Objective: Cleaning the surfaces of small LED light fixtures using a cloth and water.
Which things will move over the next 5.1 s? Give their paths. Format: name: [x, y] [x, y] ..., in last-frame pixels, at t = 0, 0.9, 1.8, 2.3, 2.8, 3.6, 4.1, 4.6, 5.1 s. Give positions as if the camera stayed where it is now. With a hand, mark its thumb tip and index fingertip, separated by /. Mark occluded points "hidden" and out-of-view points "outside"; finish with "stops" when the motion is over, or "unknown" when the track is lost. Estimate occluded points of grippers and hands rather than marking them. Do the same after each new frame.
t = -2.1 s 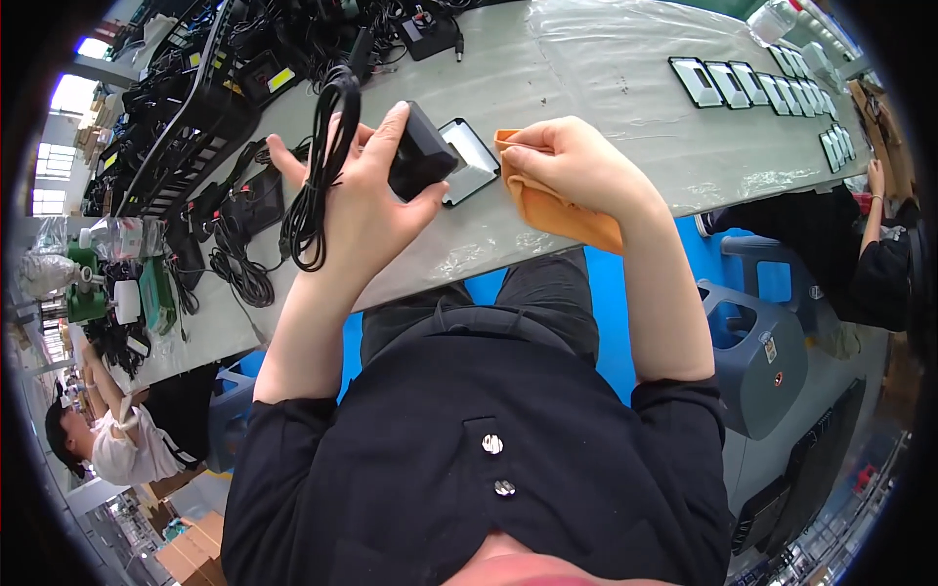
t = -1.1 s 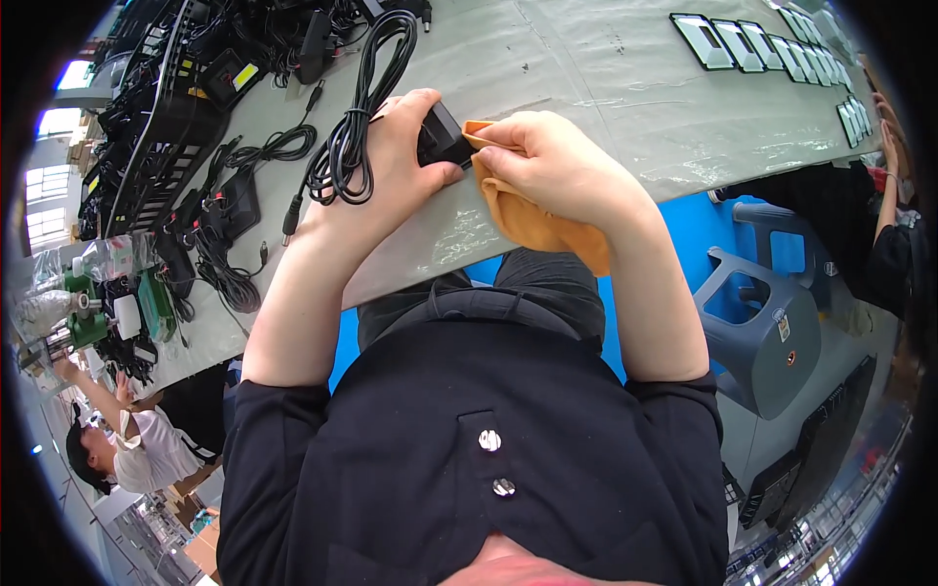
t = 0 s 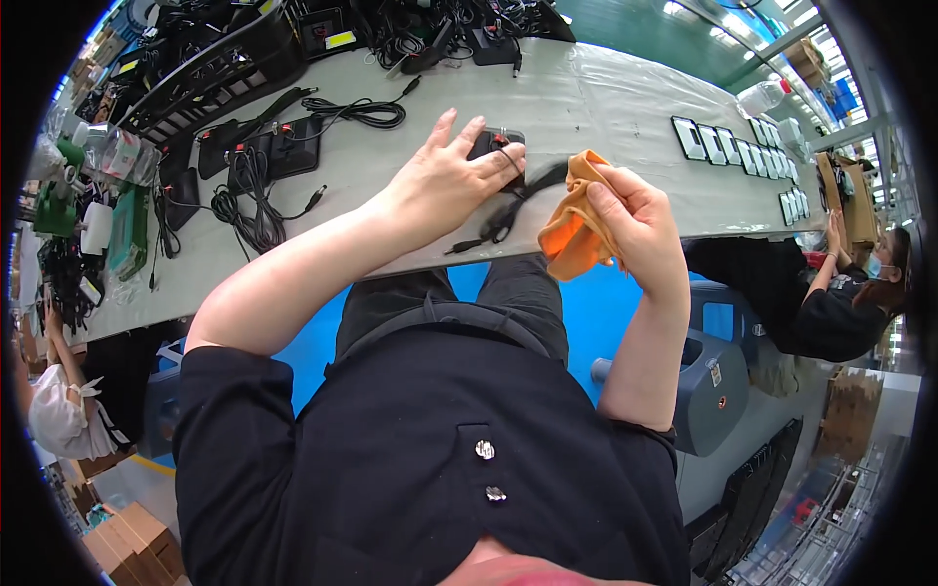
orange cleaning cloth: [579, 227] [585, 241] [556, 234] [508, 228] [442, 204] [458, 213] [466, 228] [383, 186] [496, 220]
black LED fixture with cable: [498, 155] [446, 170] [241, 218] stops
white reflector cover: [689, 139] [689, 139] [689, 139] [689, 139] [689, 139] [689, 139] [503, 157] [429, 139] [429, 139]
white reflector cover: [712, 145] [712, 145] [712, 145] [712, 145] [712, 145] [712, 145] [556, 153] [487, 130] [487, 130]
white reflector cover: [730, 146] [730, 146] [730, 146] [730, 146] [730, 146] [730, 146] [600, 146] [541, 126] [541, 126]
white reflector cover: [747, 158] [747, 158] [747, 158] [747, 158] [747, 158] [747, 158] [642, 154] [596, 134] [596, 134]
white reflector cover: [758, 161] [758, 161] [758, 161] [758, 161] [758, 161] [758, 161] [670, 150] [634, 135] [634, 135]
white reflector cover: [768, 163] [768, 163] [768, 163] [768, 163] hidden hidden [688, 150] [680, 145] [667, 136]
white reflector cover: [777, 164] [777, 164] [777, 164] [777, 164] [771, 161] [762, 157] [713, 145] [703, 141] [689, 136]
left hand: [476, 180]/[518, 160] [442, 197]/[451, 142] [233, 253]/[224, 184] [498, 243]/[508, 223] [411, 195]/[414, 189] [442, 213]/[434, 202] [417, 215]/[436, 208] [322, 178]/[343, 157] [425, 249]/[439, 239]
right hand: [590, 184]/[576, 168] [611, 197]/[595, 183] [562, 203]/[550, 185] [529, 193]/[524, 147] [761, 144]/[774, 148] [748, 143]/[767, 153] [686, 124]/[717, 136] [618, 58]/[629, 51] [560, 146]/[485, 141]

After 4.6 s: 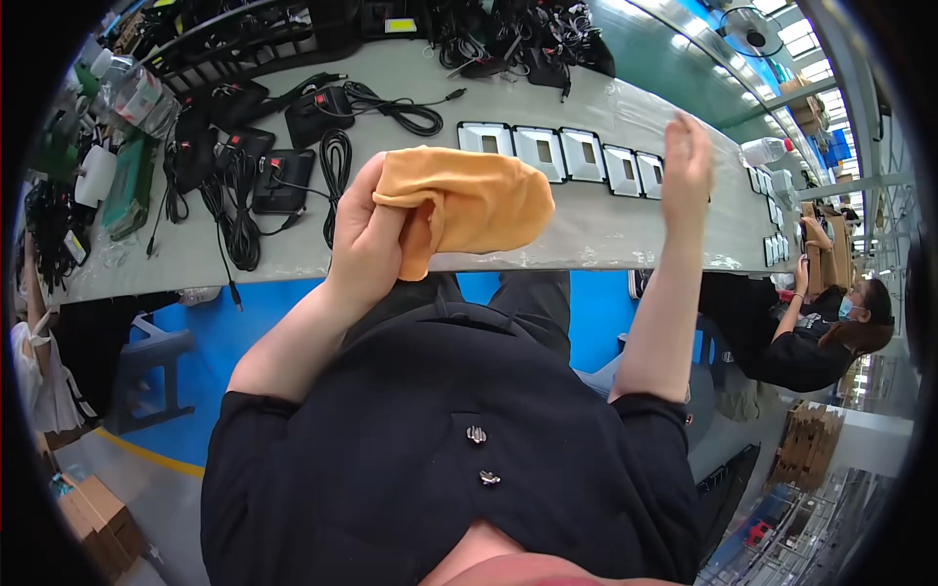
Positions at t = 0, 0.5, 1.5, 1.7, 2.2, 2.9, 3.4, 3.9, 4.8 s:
orange cleaning cloth: [462, 202] [550, 250] [679, 304] [679, 295] [684, 316] [659, 346] [571, 326] [574, 350] [593, 340]
black LED fixture with cable: hidden hidden hidden hidden hidden [571, 324] [600, 359] [579, 323] [569, 301]
left hand: [400, 179]/[425, 163] [478, 259]/[487, 249] outside outside unknown
right hand: [673, 122]/[679, 110] [624, 211]/[563, 186] [718, 291]/[703, 272] [718, 283]/[703, 265] [728, 312]/[712, 288] [655, 347]/[667, 321] [591, 341]/[590, 320] [599, 349]/[585, 334] [597, 297]/[574, 270]

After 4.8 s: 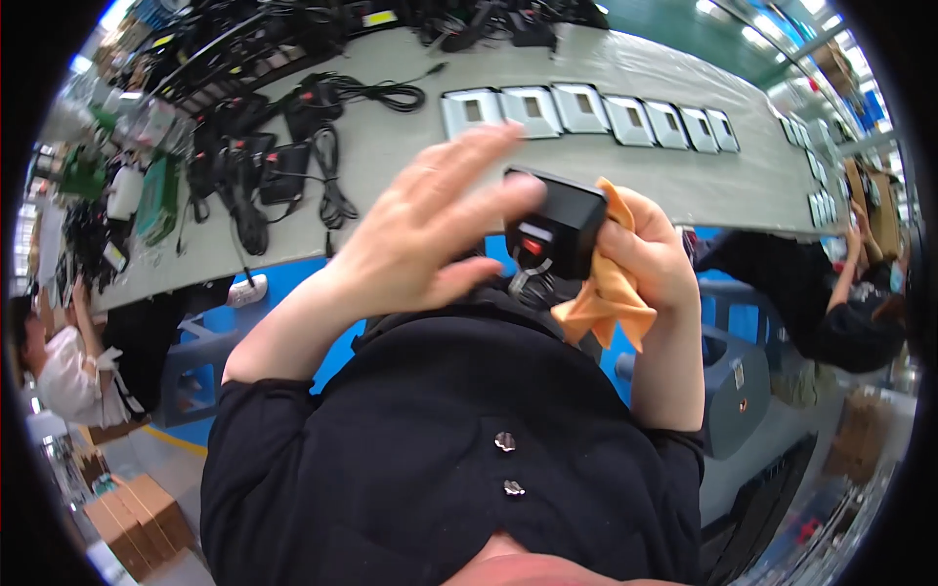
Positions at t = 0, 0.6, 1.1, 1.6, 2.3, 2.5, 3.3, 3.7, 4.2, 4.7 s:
orange cleaning cloth: [608, 286] [554, 292] [557, 283] [552, 266] [532, 229] [491, 164] [517, 193] [544, 199] [534, 122] [664, 210]
black LED fixture with cable: [554, 223] [483, 106] [484, 113] [480, 109] [416, 109] [403, 108] stops
black LED fixture with cable: hidden hidden hidden hidden hidden hidden hidden outside [423, 47] [570, 108]
left hand: [486, 257]/[538, 182] [475, 167]/[472, 53] [464, 148]/[481, 82] [463, 146]/[477, 84] [400, 141]/[406, 82] [388, 141]/[395, 82] [374, 111]/[371, 46] outside outside [519, 57]/[598, 83]
right hand: [600, 226]/[569, 202] [521, 298]/[498, 212] [506, 245]/[499, 260] [502, 227]/[492, 248] [473, 175]/[466, 191] [427, 101]/[447, 123] [455, 146]/[494, 136] [512, 170]/[517, 138] [586, 47]/[569, 29] [695, 144]/[683, 128]

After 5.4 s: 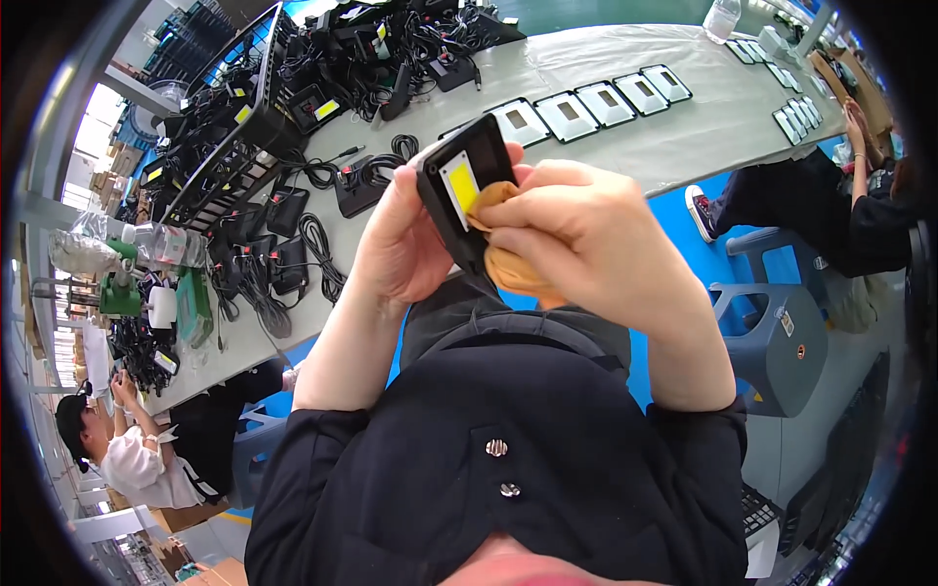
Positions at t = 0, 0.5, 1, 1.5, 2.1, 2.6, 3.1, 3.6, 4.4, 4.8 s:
orange cleaning cloth: [510, 249] [488, 293] [465, 236] [601, 235] [616, 221] [614, 222] [593, 192] [516, 208] [471, 228] [464, 99]
black LED fixture with cable: [469, 193] [467, 228] [441, 232] [417, 187] [474, 146] [466, 147] [458, 158] [455, 162] [395, 216] [393, 209]
black LED fixture with cable: hidden hidden hidden hidden hidden hidden hidden hidden [387, 126] [393, 83]
left hand: [373, 158]/[484, 125] [438, 210]/[477, 182] [387, 209]/[445, 208] [397, 205]/[432, 144] [474, 174]/[480, 117] [469, 174]/[470, 119] [454, 186]/[441, 138] [407, 116]/[408, 99] [413, 241]/[393, 190] [411, 231]/[404, 208]
right hand: [508, 222]/[490, 201] [482, 268]/[487, 255] [491, 276]/[463, 249] [606, 193]/[594, 192] [615, 187]/[609, 181] [512, 197]/[510, 160] [488, 178]/[480, 140] [487, 177]/[482, 142] [425, 198]/[423, 170] [408, 65]/[421, 63]

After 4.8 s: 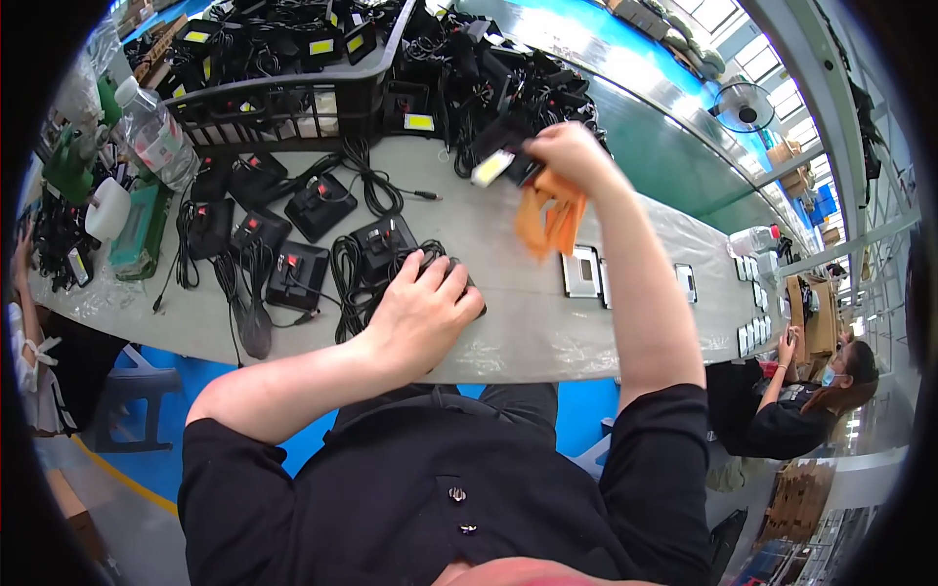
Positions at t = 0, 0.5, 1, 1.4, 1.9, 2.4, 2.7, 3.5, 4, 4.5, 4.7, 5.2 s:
orange cleaning cloth: [550, 212] [612, 167] [731, 371] [723, 406] [703, 422] [685, 402] [674, 375] [634, 430] [640, 447] [603, 458] [587, 471] [542, 406]
black LED fixture with cable: hidden hidden hidden hidden [217, 39] outside [607, 169] [645, 396] [626, 409] [630, 400] [608, 389] [569, 331]
left hand: [455, 319]/[465, 297] [529, 211]/[563, 192] [504, 141]/[536, 146] [443, 25]/[445, 20] [220, 39]/[168, 40] unknown
right hand: [530, 147]/[535, 151] [622, 90]/[619, 81] [784, 347]/[773, 321] [768, 380]/[763, 354] [733, 397]/[729, 377] [705, 393]/[704, 367] [704, 371]/[730, 344] [650, 408]/[657, 406] [646, 416]/[659, 413] [608, 416]/[630, 362] [567, 442]/[565, 403] [520, 432]/[521, 376]

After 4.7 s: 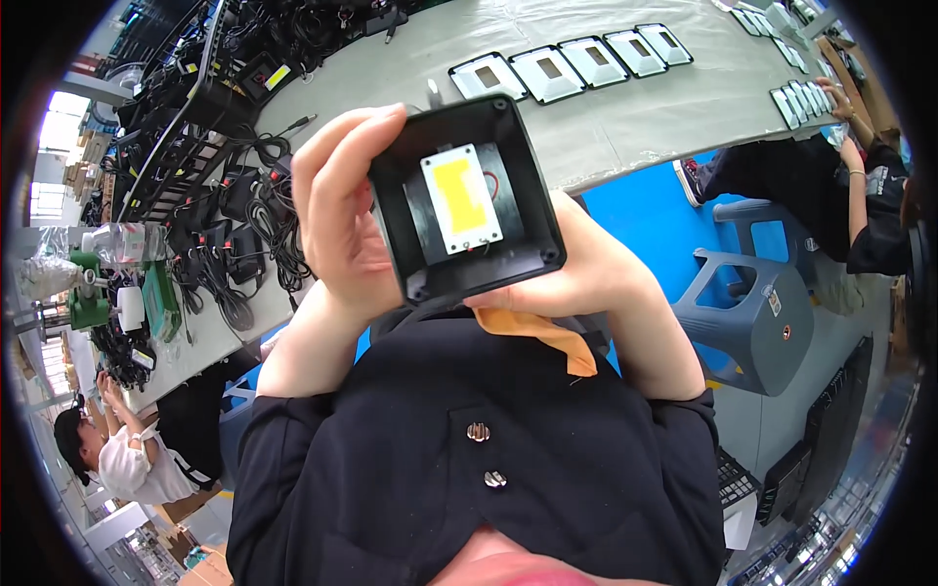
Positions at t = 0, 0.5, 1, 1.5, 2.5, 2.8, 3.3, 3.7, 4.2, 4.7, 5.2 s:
orange cleaning cloth: [539, 331] [488, 258] [539, 282] [578, 289] [665, 290] [646, 291] [626, 319] [634, 302] [624, 227] [623, 212] [638, 126]
black LED fixture with cable: [466, 198] [466, 154] [468, 166] [495, 198] [500, 78] [498, 92] [337, 114] [331, 128] stops
black LED fixture with cable: hidden hidden hidden hidden hidden hidden hidden hidden [142, 168] [131, 56] [637, 19]
left hand: [466, 204]/[388, 108] [454, 153]/[437, 184] [450, 217]/[450, 117] [468, 228]/[511, 161] [502, 108]/[477, 54] [493, 122]/[480, 75] [349, 146]/[345, 95] [177, 106]/[179, 93] [149, 190]/[127, 189] [97, 60]/[126, 51] [559, 30]/outside
right hand: [471, 296]/[464, 243] [449, 300]/[457, 233] [499, 162]/[495, 223] [490, 199]/[511, 265] [664, 253]/[638, 219] [642, 255]/[621, 219] [627, 280]/[602, 243] [649, 247]/[622, 211] [634, 162]/[613, 146] [643, 215]/[659, 183] [623, 86]/[656, 47]

